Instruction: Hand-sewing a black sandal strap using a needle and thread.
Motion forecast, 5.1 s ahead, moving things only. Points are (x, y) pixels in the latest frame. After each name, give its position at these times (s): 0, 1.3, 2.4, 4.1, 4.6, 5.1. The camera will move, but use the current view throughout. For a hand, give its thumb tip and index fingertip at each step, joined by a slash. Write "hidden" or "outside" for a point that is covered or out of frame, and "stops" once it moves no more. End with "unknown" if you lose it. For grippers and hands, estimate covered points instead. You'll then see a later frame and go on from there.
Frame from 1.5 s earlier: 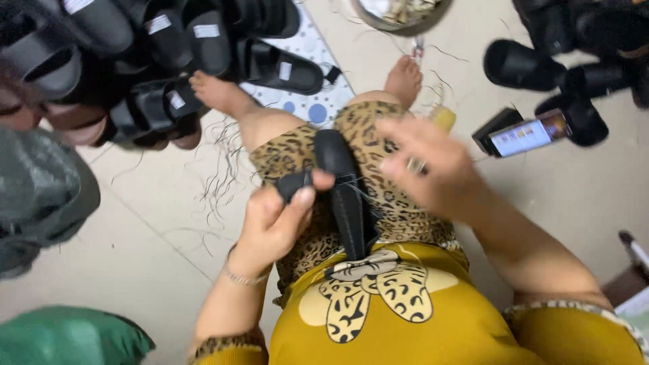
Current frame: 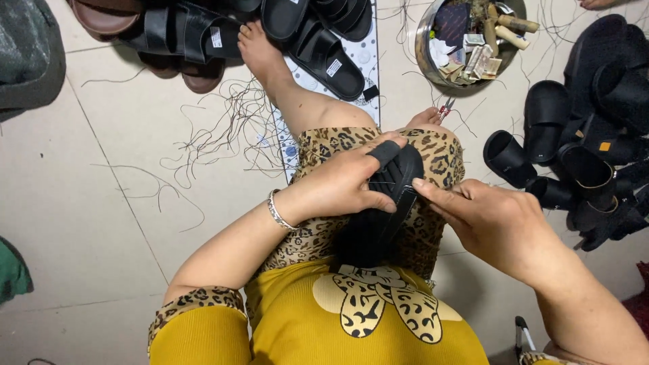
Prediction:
black sandal with white stitching: (383, 203) (391, 203) (400, 197) stops
sewing awl: (421, 191) (427, 187) (451, 197) (535, 171) (423, 184) (419, 183)
sewing thread: (383, 184) (397, 180) (406, 188) (405, 188) (408, 178) (400, 174)
left hand: (389, 210)/(395, 148) (372, 198)/(377, 192) (408, 217)/(390, 223) (286, 51)/(274, 57) (387, 197)/(411, 132) (393, 200)/(414, 140)
right hand: (444, 209)/(420, 187) (425, 190)/(434, 174) (433, 190)/(424, 206) (510, 169)/(530, 135) (441, 209)/(422, 183) (437, 200)/(428, 183)

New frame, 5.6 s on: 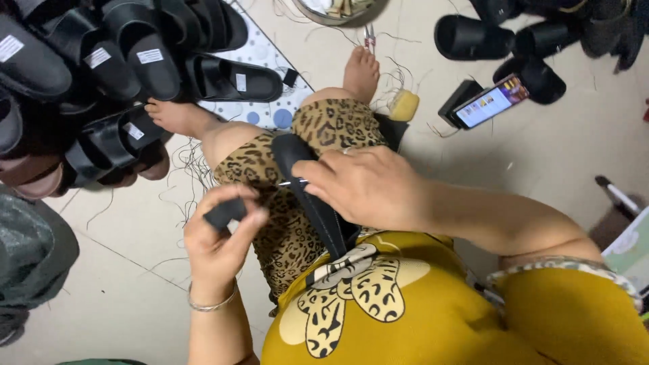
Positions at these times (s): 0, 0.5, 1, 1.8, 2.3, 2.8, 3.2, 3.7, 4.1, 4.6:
black sandal with white stitching: (314, 198) (314, 198) (314, 198) (314, 198) (314, 198) (316, 202) (329, 209) (321, 201) (313, 196) (313, 184)
sewing awl: (301, 181) (307, 185) (361, 162) (353, 172) (345, 183) (341, 199) (338, 210) (329, 165) (349, 155) (355, 149)
sewing thread: (279, 185) (291, 188) (302, 185) (318, 178) (308, 185) (315, 199) (324, 182) (313, 166) (314, 167) (311, 170)
left hand: (261, 212)/(253, 206) (291, 210)/(275, 183) (276, 201)/(261, 176) (312, 177)/(302, 185) (297, 189)/(298, 186) (303, 196)/(296, 156) (315, 193)/(299, 149) (305, 178)/(289, 135) (307, 184)/(289, 137) (297, 183)/(272, 156)
right hand: (314, 181)/(303, 163) (319, 184)/(313, 166) (388, 167)/(354, 152) (325, 187)/(325, 177) (320, 195)/(319, 198) (336, 234)/(326, 236) (350, 194)/(347, 191) (328, 172)/(325, 155) (329, 172)/(328, 170) (335, 175)/(343, 176)

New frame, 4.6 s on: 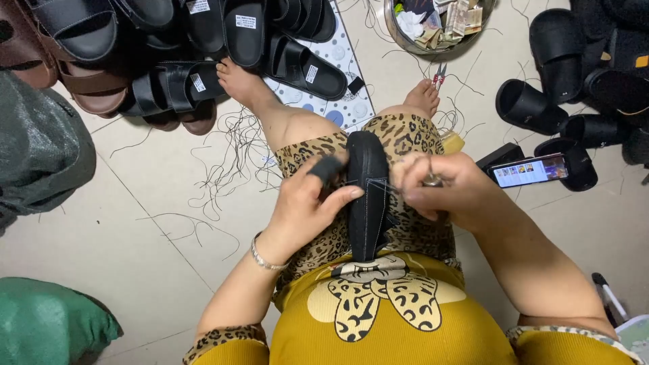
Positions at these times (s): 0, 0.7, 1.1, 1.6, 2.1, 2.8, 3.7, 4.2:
black sandal with white stitching: (367, 196) (364, 182) (364, 182) (364, 182) (335, 166) (320, 163) (354, 190) (351, 196)
sewing awl: (432, 179) (443, 210) (428, 182) (446, 114) hidden hidden hidden (438, 193)
red-handled thread snips: (439, 76) (439, 76) (439, 76) (439, 76) (439, 76) (428, 64) (513, 188) (522, 359)
sewing thread: (380, 185) (373, 183) (368, 169) (309, 175) hidden hidden (347, 163) (351, 184)
left hand: (357, 190)/(340, 156) (331, 38)/(345, 20) (289, 11)/(308, 20) (257, 193)/(266, 211) (274, 200)/(278, 210) (276, 186)/(279, 193) (327, 188)/(324, 177) (333, 171)/(326, 173)
right hand: (404, 197)/(409, 200) (420, 229)/(420, 230) (404, 189)/(411, 192) (436, 115)/(436, 108) (402, 92)/(403, 91) (400, 101)/(404, 98) (476, 125)/(456, 137) (403, 186)/(412, 164)

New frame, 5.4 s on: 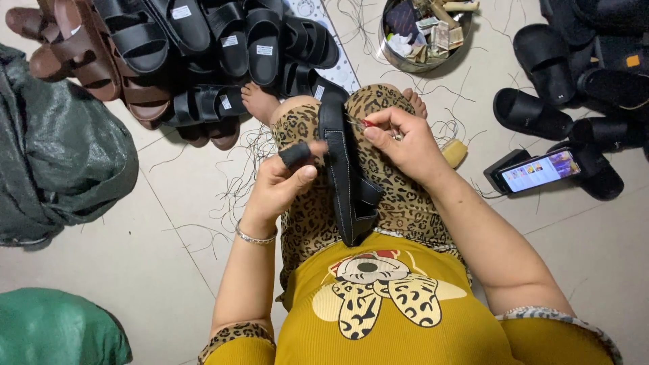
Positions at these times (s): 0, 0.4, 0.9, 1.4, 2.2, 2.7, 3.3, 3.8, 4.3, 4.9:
black sandal with white stitching: (347, 170) (345, 170) (346, 170) (345, 169) (335, 177) (331, 172) (334, 174) (340, 174) (343, 174) (317, 181)
sewing awl: (396, 135) (397, 137) (397, 137) (367, 133) (445, 156) (443, 177) hidden hidden hidden (432, 193)
red-handled thread snips: (367, 124) (364, 121) (360, 122) (328, 131) (448, 158) (446, 171) hidden hidden hidden (445, 189)
left hand: (316, 165)/(318, 148) (333, 162)/(308, 165) (337, 158)/(306, 165) (363, 145)/(325, 149) (351, 107)/(309, 116) (339, 103)/(295, 116) (340, 105)/(300, 113) (342, 108)/(304, 110) (344, 110)/(307, 115) (298, 125)/(289, 114)
right hand: (364, 132)/(363, 124) (364, 133)/(363, 125) (363, 132)/(362, 123) (360, 115)/(374, 112) (447, 160)/(449, 165) (439, 175)/(442, 179) (441, 191)/(442, 185) (448, 181)/(448, 175) (448, 176)/(449, 175) (432, 199)/(431, 194)

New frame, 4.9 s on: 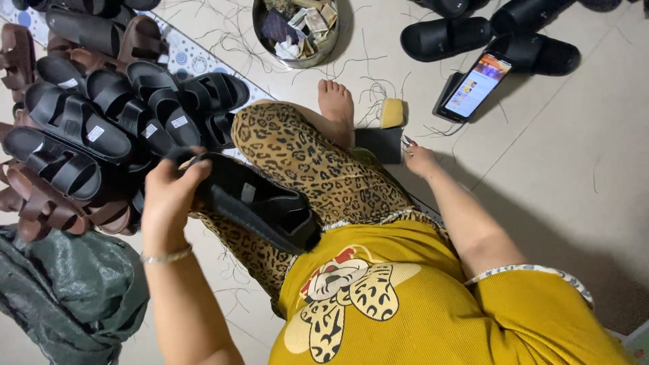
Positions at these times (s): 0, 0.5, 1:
black sandal with white stitching: (248, 203) (244, 169) (246, 158)
left hand: (207, 162)/(201, 155) (297, 215)/(255, 202) (277, 221)/(242, 191)
right hand: (410, 156)/(409, 151) (414, 152)/(414, 148) (350, 135)/(337, 129)

